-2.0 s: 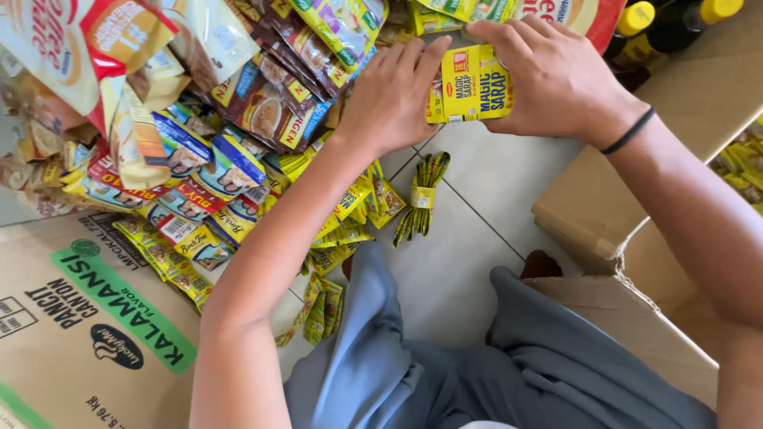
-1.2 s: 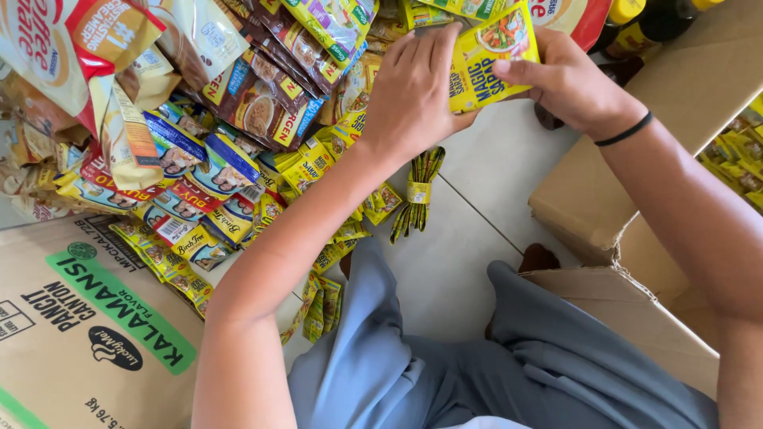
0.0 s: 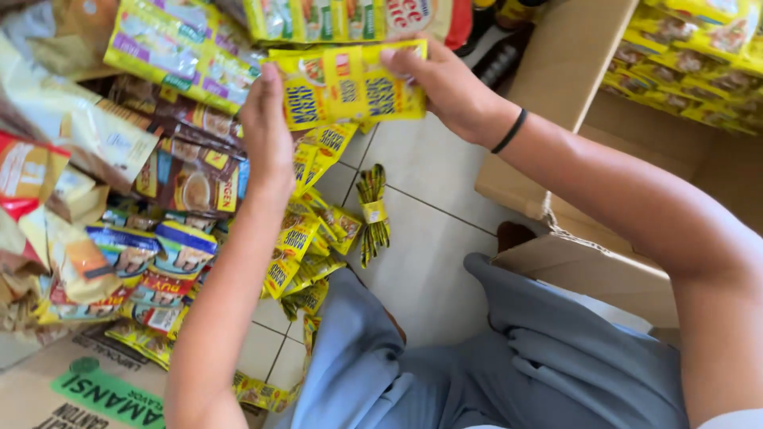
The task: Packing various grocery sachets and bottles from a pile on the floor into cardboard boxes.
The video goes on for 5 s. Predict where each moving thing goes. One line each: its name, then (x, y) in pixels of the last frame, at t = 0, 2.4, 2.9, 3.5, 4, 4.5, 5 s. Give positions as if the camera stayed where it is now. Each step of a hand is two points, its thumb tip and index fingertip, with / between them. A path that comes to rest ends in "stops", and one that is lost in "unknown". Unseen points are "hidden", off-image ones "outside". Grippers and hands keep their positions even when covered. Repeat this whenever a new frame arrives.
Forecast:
yellow Magic Sarap sachet bundle: (348, 85) (685, 57) (671, 36) hidden hidden hidden hidden
yellow Magic Sarap sachet bundle: (373, 212) (373, 212) (373, 212) (373, 212) (365, 211) (278, 63) (301, 85)
right hand: (391, 56)/(377, 53) (724, 39)/(735, 19) unknown

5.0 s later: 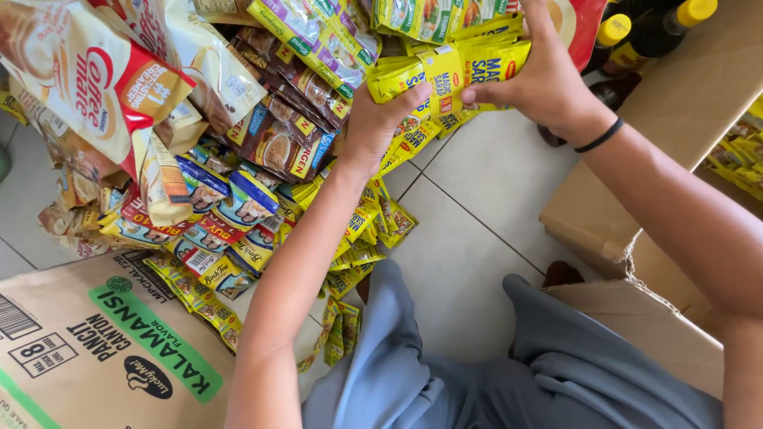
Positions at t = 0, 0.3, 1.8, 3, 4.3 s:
yellow Magic Sarap sachet bundle: (446, 79) (443, 75) (438, 102) (454, 96) (423, 108)
left hand: (425, 89)/(425, 67) (418, 88)/(413, 68) (461, 111)/(426, 82) (400, 86)/(408, 88) (396, 74)/(445, 64)
right hand: (462, 96)/outside (475, 86)/(481, 43) (450, 135)/(463, 62) (530, 105)/(518, 34) (479, 105)/(506, 42)

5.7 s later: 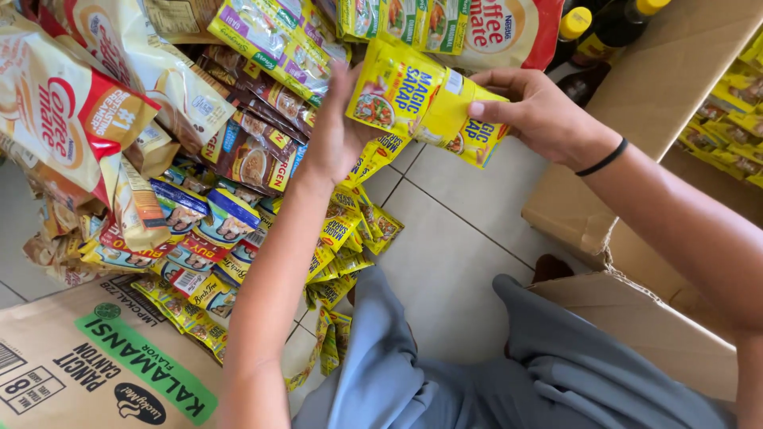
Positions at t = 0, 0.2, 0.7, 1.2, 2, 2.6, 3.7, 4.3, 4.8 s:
yellow Magic Sarap sachet bundle: (429, 102) (445, 99) (462, 71) (505, 60) (583, 33) outside outside outside hidden
left hand: (336, 70)/(378, 58) (370, 74)/(390, 83) (417, 107)/(397, 67) (499, 112)/(455, 17) (582, 109)/(527, 22) outside outside unknown
right hand: (476, 113)/(460, 89) (482, 137)/(474, 66) (493, 106)/(497, 38) (502, 86)/(517, 5) (594, 23)/outside outside outside outside (661, 80)/(663, 52)

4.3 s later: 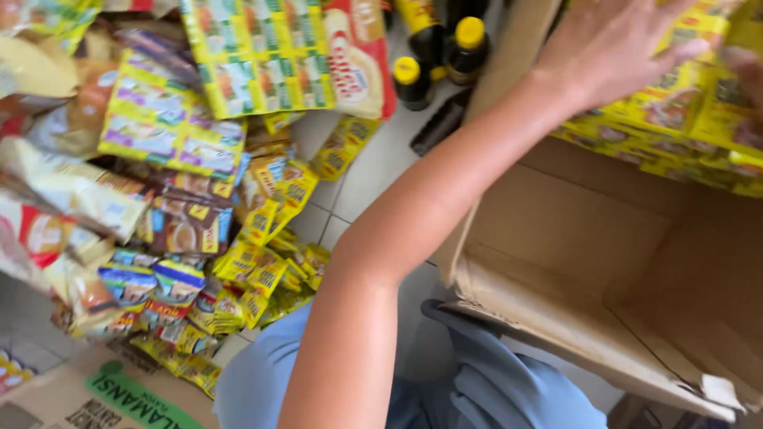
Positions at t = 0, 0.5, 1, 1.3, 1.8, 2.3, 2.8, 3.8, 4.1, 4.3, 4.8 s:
yellow Magic Sarap sachet bundle: (229, 262) (229, 262) (229, 262) (229, 262) (224, 249) (164, 234) (266, 147) (274, 176) (272, 184) (274, 204) (278, 195)
right hand: (698, 56)/(711, 8) (463, 111)/(463, 80) (324, 212)/(323, 190) (308, 265)/(311, 244) (293, 241)/(297, 217) (293, 166)/(291, 141) (248, 176)/(249, 151) (264, 158)/(250, 107) (252, 160)/(257, 114) (241, 159)/(250, 119) (254, 143)/(261, 129)

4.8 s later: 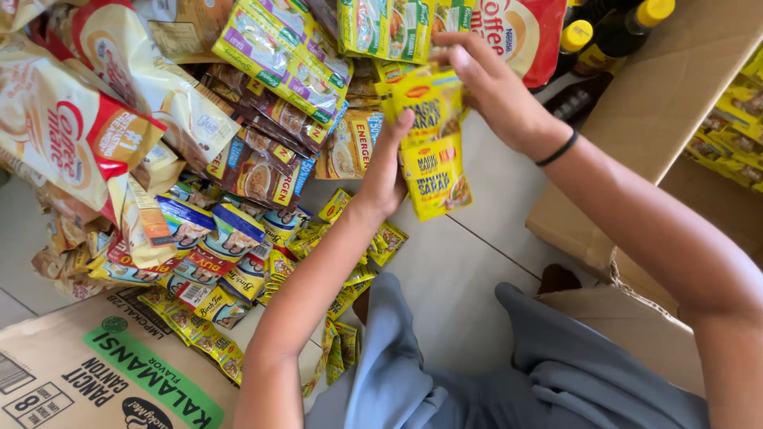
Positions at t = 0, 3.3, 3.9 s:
yellow Magic Sarap sachet bundle: (429, 143) outside outside
right hand: (444, 77)/(427, 69) outside outside

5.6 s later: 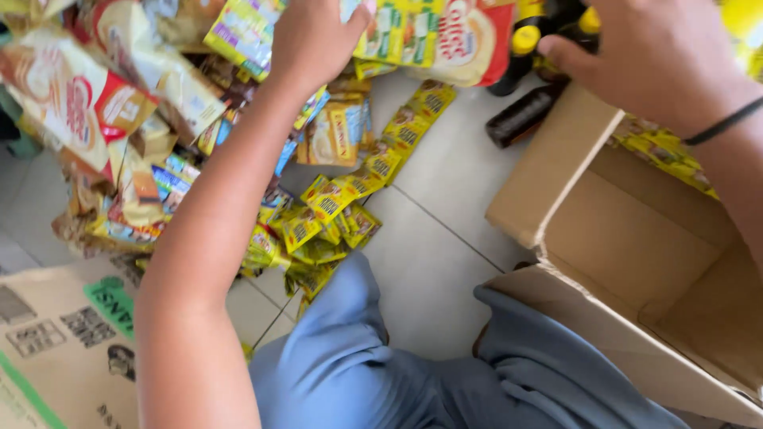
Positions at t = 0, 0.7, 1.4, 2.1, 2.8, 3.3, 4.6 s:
yellow Magic Sarap sachet bundle: (265, 248) (265, 248) (254, 223) (274, 158) (372, 121) (378, 127) (421, 77)
long yellow Magic Sarap sachet strip: (379, 164) (379, 164) (379, 164) (379, 164) (352, 161) (357, 162) (371, 146)
partly folded yellow sachet strip: hidden (309, 302) (309, 302) (309, 302) (309, 302) (318, 278) (296, 250)
left hand: (364, 6)/(343, 2) (313, 169)/(305, 178) (296, 223)/(286, 222) (269, 229)/(271, 222) (375, 214)/(312, 183) (329, 285)/(297, 267) (374, 134)/(357, 119)
right hand: (547, 53)/(586, 10) (397, 191)/(398, 169) (347, 203)/(354, 187) (304, 153)/(304, 136) (390, 127)/(385, 112) (395, 128)/(390, 114) (436, 85)/(434, 55)

